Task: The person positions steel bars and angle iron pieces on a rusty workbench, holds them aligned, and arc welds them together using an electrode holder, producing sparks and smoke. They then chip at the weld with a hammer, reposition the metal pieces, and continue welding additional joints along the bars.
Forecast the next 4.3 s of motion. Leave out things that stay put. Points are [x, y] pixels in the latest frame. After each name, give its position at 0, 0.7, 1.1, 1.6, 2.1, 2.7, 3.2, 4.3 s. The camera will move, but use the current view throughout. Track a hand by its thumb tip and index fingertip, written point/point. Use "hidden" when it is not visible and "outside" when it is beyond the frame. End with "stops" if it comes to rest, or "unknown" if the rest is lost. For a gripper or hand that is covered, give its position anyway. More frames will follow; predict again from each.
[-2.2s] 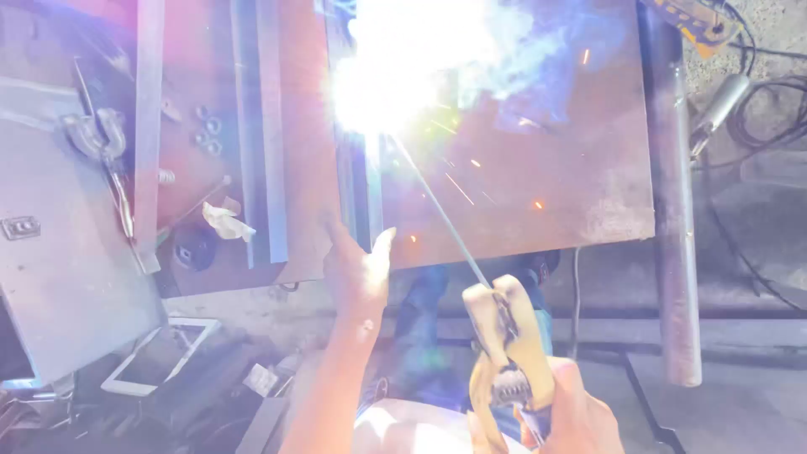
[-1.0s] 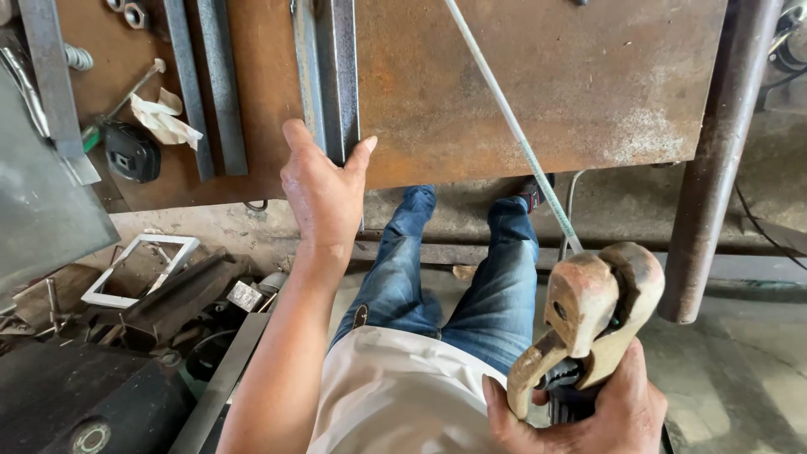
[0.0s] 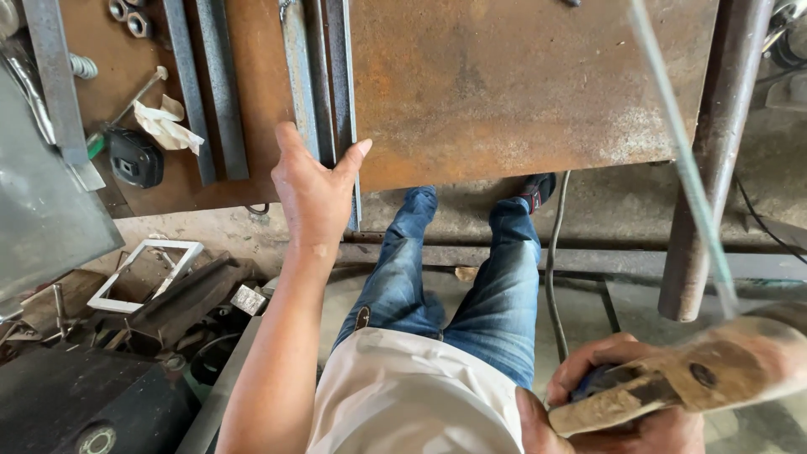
electrode holder with welding rod: [656, 385] [806, 256] [766, 226] [719, 247] [720, 236] [726, 254] [738, 268] outside
welded pair of angle irons: [319, 76] [308, 72] [286, 91] [332, 69] [340, 83] [353, 64] [333, 38] [240, 74]
left hand: [365, 142]/[313, 141] [359, 134]/[304, 115] [352, 139]/[302, 125] [379, 120]/[359, 116] [408, 139]/[369, 114] [365, 121]/[335, 111] [362, 105]/[340, 112] [229, 166]/[225, 159]
right hand: [524, 402]/[575, 380] outside/[803, 235] [784, 220]/[773, 216] [738, 219]/[732, 226] [737, 208]/[728, 212] [747, 224]/[736, 228] [756, 233]/[741, 234] [387, 430]/[395, 443]

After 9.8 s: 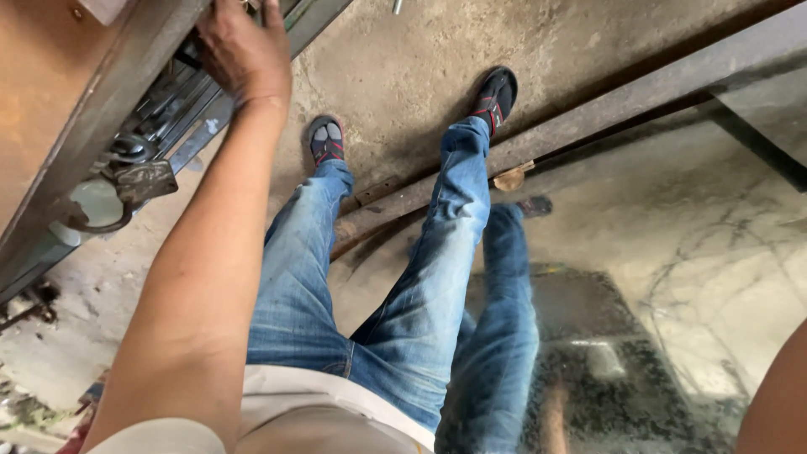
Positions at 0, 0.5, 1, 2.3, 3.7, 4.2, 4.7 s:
left hand: outside [399, 147]/[385, 134] [242, 214]/[239, 222] [280, 129]/[256, 131] unknown

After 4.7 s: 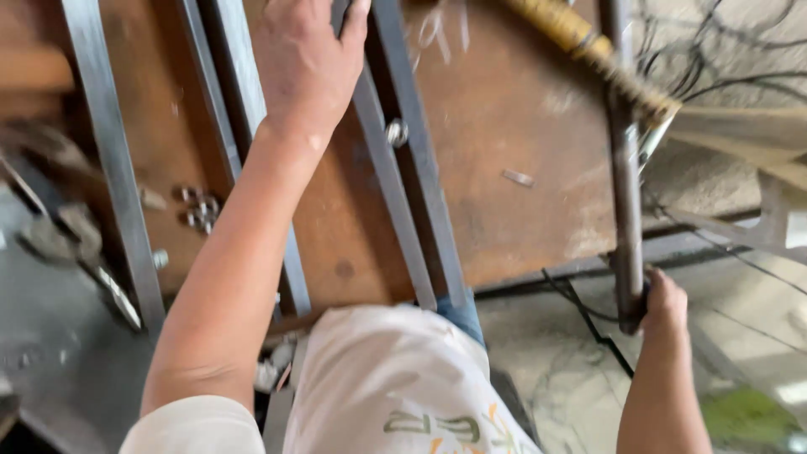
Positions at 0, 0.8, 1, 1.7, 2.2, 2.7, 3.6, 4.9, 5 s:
electrode holder with welding rod: hidden [753, 334] [729, 331] [775, 288] [722, 183] hidden hidden hidden hidden
single steel angle bar: [113, 158] [113, 158] [140, 214] [188, 181] [180, 122] stops
steel hex nut: [396, 132] [396, 132] [396, 132] [396, 132] [396, 132] [396, 132] [396, 132] [340, 366] [337, 378]
steel hex nut: hidden [282, 224] [167, 259] [169, 257] [177, 294] [195, 254] [224, 266] hidden hidden
left hand: [363, 2]/outside [295, 220]/[285, 222] [185, 244]/[174, 247] [171, 243]/[164, 249] [178, 279]/[172, 283] [199, 236]/[194, 236] [234, 250]/[227, 249] [309, 450]/[304, 447] [303, 446]/[300, 442]
right hand: [654, 267]/[644, 276] [762, 339]/[747, 324] [735, 330]/[729, 329] [744, 293]/[746, 293] [702, 199]/[709, 196] [667, 200]/[661, 197] [670, 225]/[679, 223] [325, 389]/[322, 380] [305, 400]/[301, 393]

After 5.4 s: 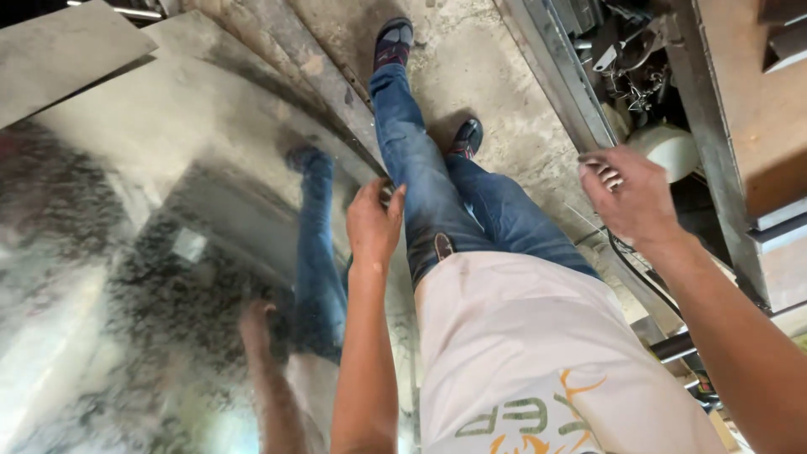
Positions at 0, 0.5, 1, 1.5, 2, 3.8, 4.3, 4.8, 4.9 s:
steel hex nut: [609, 177] [546, 168] [564, 148] [687, 141] hidden hidden hidden hidden hidden
steel hex nut: [386, 194] [401, 151] [481, 163] [471, 155] [462, 133] hidden hidden hidden hidden
flat metal strip: hidden hidden hidden hidden hidden hidden hidden [595, 30] [570, 208]
left hand: [402, 188]/[387, 180] [420, 146]/[406, 136] [498, 166]/[482, 150] [499, 150]/[481, 135] [485, 135]/[464, 121] outside unknown
right hand: [583, 169]/[586, 157] [534, 176]/[540, 164] [553, 151]/[557, 147] [679, 147]/[681, 137] outside unknown

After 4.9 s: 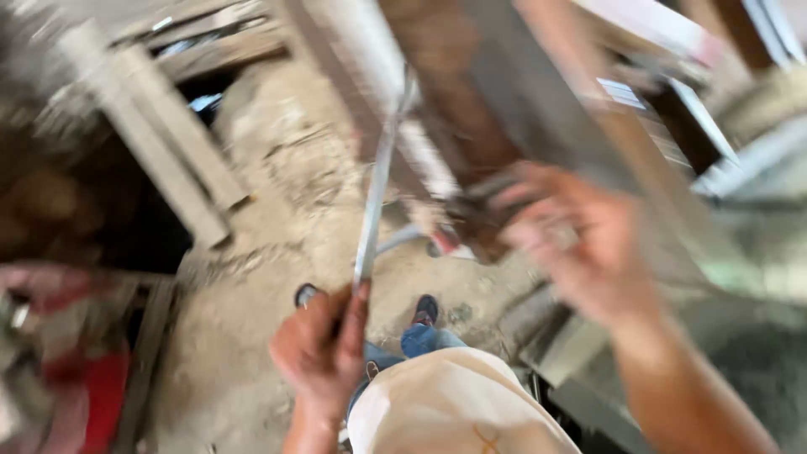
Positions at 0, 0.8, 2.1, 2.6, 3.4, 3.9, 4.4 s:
flat metal strip: [382, 177] outside outside outside outside outside outside
left hand: [358, 292]/[350, 294] outside outside outside outside outside outside
right hand: [530, 212]/[528, 169] outside outside unknown

